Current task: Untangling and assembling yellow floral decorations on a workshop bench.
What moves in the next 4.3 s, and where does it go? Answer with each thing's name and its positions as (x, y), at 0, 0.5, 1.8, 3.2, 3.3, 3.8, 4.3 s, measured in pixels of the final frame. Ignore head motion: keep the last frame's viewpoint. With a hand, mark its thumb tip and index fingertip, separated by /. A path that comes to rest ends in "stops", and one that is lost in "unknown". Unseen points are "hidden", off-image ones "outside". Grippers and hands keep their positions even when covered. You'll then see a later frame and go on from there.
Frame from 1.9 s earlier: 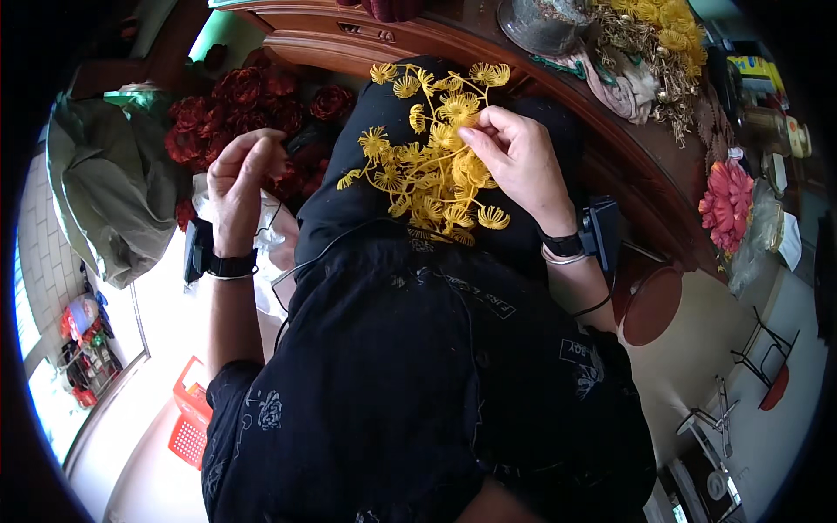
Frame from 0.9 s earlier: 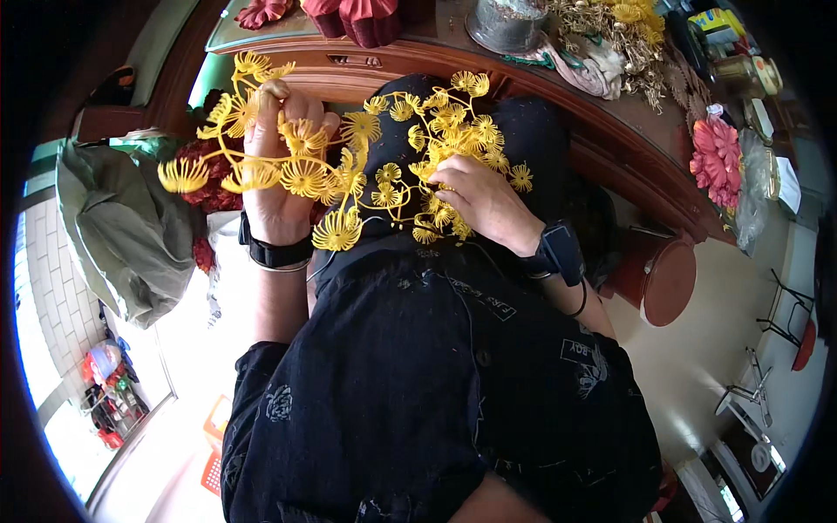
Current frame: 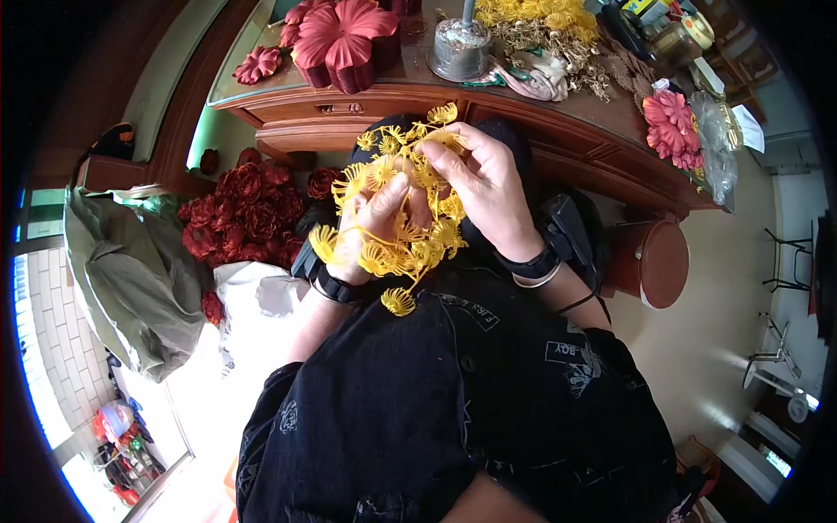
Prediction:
yellow plastic flower sprig: (382, 233) (407, 224) (365, 236) (389, 227) (390, 228) (398, 228) (412, 218)
handful of yellow flower heads: hidden hidden (556, 165) (470, 158) (472, 152) (463, 144) (459, 146)
left hand: (402, 171)/(414, 190) (435, 155)/(438, 175) (397, 166)/(398, 180) (450, 183)/(451, 194) (446, 183)/(452, 191) (467, 195)/(471, 200) (427, 176)/(439, 173)
right hand: (425, 148)/(422, 142) (454, 146)/(457, 146) (556, 144)/(543, 154) (443, 170)/(443, 165) (447, 161)/(448, 159) (446, 159)/(432, 159) (422, 163)/(426, 164)

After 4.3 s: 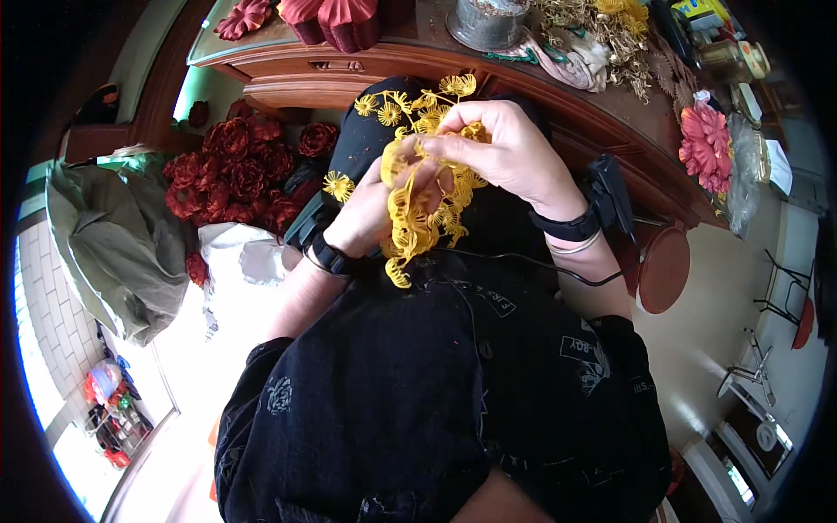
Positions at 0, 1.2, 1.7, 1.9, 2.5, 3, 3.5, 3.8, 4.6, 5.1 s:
yellow plastic flower sprig: (408, 209) (424, 207) (436, 220) (422, 212) (449, 202) (410, 165) (422, 171) (430, 177) (404, 167) (397, 167)
handful of yellow flower heads: (473, 132) (518, 142) (507, 148) (555, 133) (498, 169) (518, 173) (479, 172) (490, 155) (490, 154) (517, 165)
left hand: (430, 160)/(445, 156) (428, 159)/(428, 161) (444, 169)/(445, 171) (409, 148)/(404, 149) (437, 147)/(439, 147) (385, 116)/(389, 119) (419, 126)/(420, 133) (423, 140)/(428, 143) (452, 174)/(453, 176) (434, 160)/(434, 161)
right hand: (426, 149)/(431, 147) (503, 126)/(486, 117) (476, 146)/(475, 147) (548, 115)/(544, 117) (465, 176)/(468, 185) (508, 160)/(502, 160) (442, 192)/(456, 169) (449, 168)/(454, 161) (466, 139)/(466, 143) (495, 160)/(481, 138)

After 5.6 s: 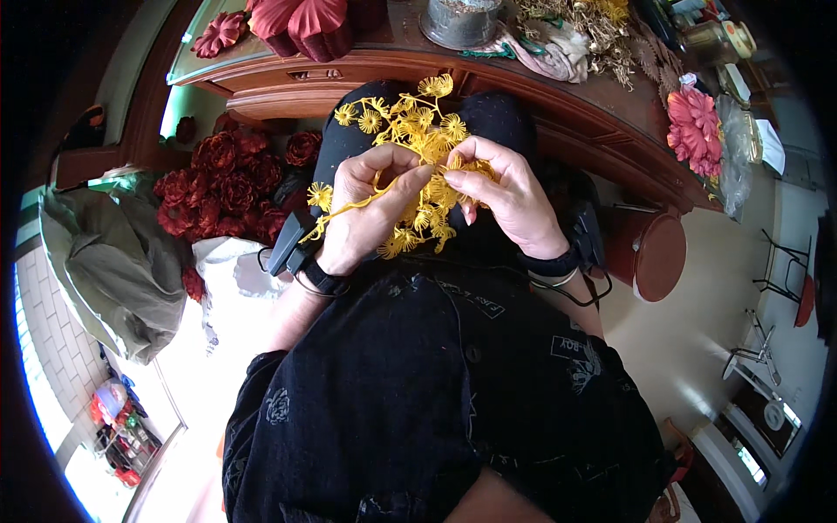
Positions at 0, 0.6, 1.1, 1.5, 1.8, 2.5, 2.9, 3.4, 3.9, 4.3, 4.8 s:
yellow plastic flower sprig: (386, 190) (392, 195) (354, 154) (367, 171) (365, 160) (346, 157) (355, 167) (383, 155) (387, 157) (397, 156) (415, 162)
handful of yellow flower heads: (476, 173) (473, 170) (485, 176) (451, 168) (461, 169) (470, 177) (435, 182) (471, 162) (468, 163) (486, 156) (468, 165)
left hand: (425, 171)/(423, 175) (426, 172)/(423, 174) (382, 130)/(394, 131) (410, 136)/(433, 136) (408, 143)/(420, 145) (361, 122)/(390, 126) (382, 117)/(415, 124) (420, 174)/(425, 163) (428, 179)/(427, 173) (431, 181)/(429, 184) (438, 187)/(425, 194)
right hand: (449, 175)/(445, 172) (448, 171)/(447, 169) (456, 173)/(451, 173) (417, 174)/(429, 148) (431, 163)/(433, 159) (434, 173)/(428, 163) (406, 188)/(411, 161) (430, 164)/(441, 153) (436, 160)/(451, 154) (463, 156)/(459, 136) (430, 169)/(438, 157)

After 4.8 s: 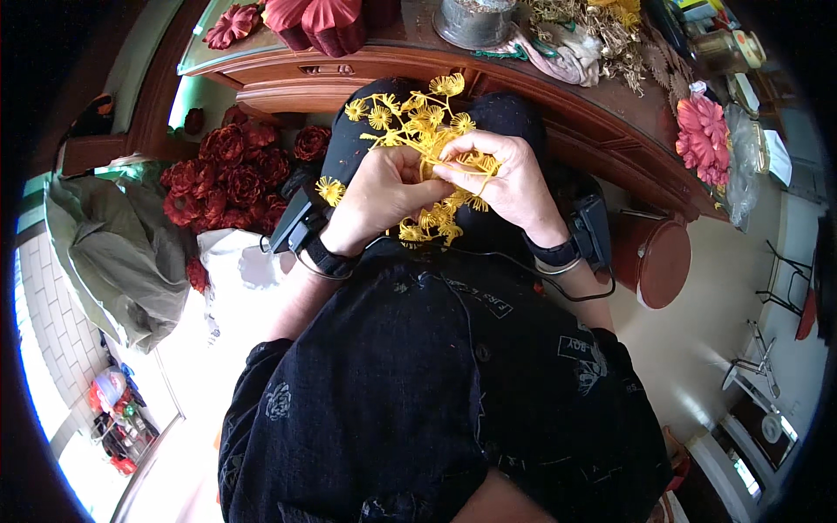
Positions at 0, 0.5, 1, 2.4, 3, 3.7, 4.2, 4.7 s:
yellow plastic flower sprig: (425, 160) (412, 146) (423, 148) (419, 158) (401, 174) (359, 112) (278, 139) (287, 265)
handful of yellow flower heads: (479, 165) (500, 157) (496, 161) (481, 177) (468, 180) (538, 144) (631, 41) outside
left hand: (447, 186)/(434, 192) (427, 157)/(426, 164) (433, 164)/(431, 174) (430, 154)/(435, 154) (412, 163)/(411, 166) (371, 96)/(376, 111) (294, 138)/(299, 136) (295, 267)/(295, 273)
right hand: (440, 167)/(448, 155) (477, 146)/(476, 143) (468, 159)/(456, 145) (449, 187)/(446, 178) (440, 201)/(446, 191) (518, 131)/(522, 133) (609, 20)/(617, 19) outside

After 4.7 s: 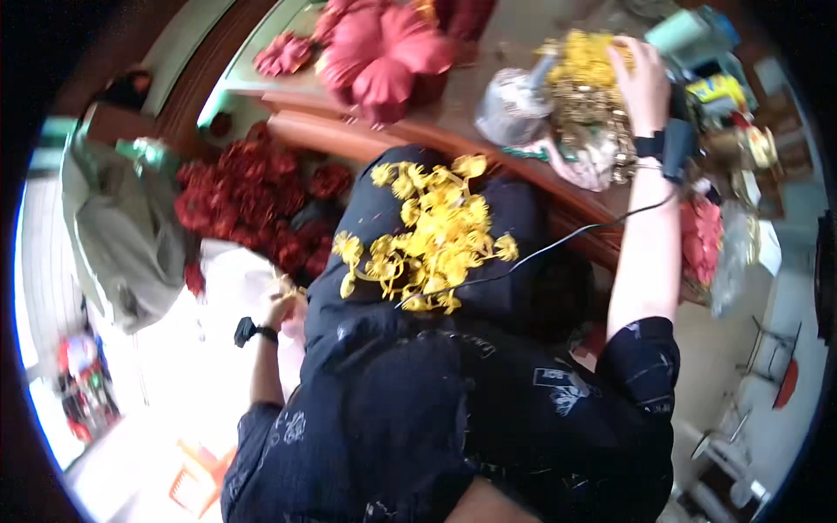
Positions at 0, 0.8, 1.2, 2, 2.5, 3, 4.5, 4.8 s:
yellow plastic flower sprig: (285, 290) (311, 325) (312, 317) hidden hidden hidden hidden hidden
left hand: (293, 294)/(292, 300) (315, 336)/(312, 337) (305, 326)/(304, 324) (306, 342)/(304, 344) (275, 325)/(277, 328) (276, 328)/(270, 335) (235, 291)/(238, 300) (268, 270)/(282, 269)
right hand: (612, 48)/(619, 41) (618, 43)/(622, 30) (619, 47)/(623, 33) (610, 43)/(621, 33) (656, 54)/(665, 44) (484, 254)/(497, 238) (492, 260)/(500, 250) (488, 264)/(500, 251)

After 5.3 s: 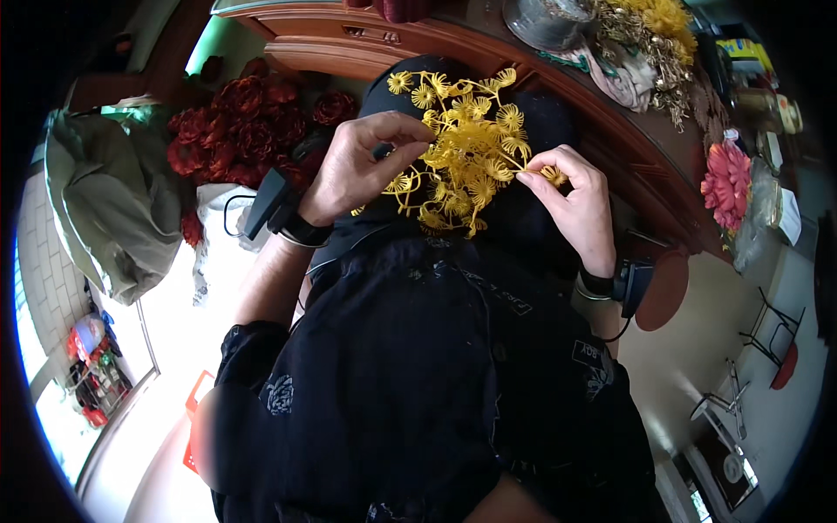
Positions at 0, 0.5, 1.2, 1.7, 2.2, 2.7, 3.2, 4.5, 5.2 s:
yellow plastic flower sprig: (494, 160) (496, 148) (470, 156) (497, 157) (486, 171) (487, 166) (473, 177) (467, 178) (477, 178)
left hand: (421, 152)/(429, 137) (478, 160)/(480, 140) (446, 140)/(453, 127) (469, 177)/(482, 148) (484, 188)/(487, 158) (499, 199)/(491, 190) (480, 187)/(469, 186) (465, 144)/(468, 162) (474, 148)/(468, 169)
right hand: (527, 176)/(537, 170) (513, 183)/(519, 142) (508, 150)/(513, 137) (533, 143)/(516, 129) (510, 161)/(505, 159) (508, 156)/(512, 154) (588, 158)/(582, 158) (485, 170)/(489, 168) (489, 188)/(497, 191)

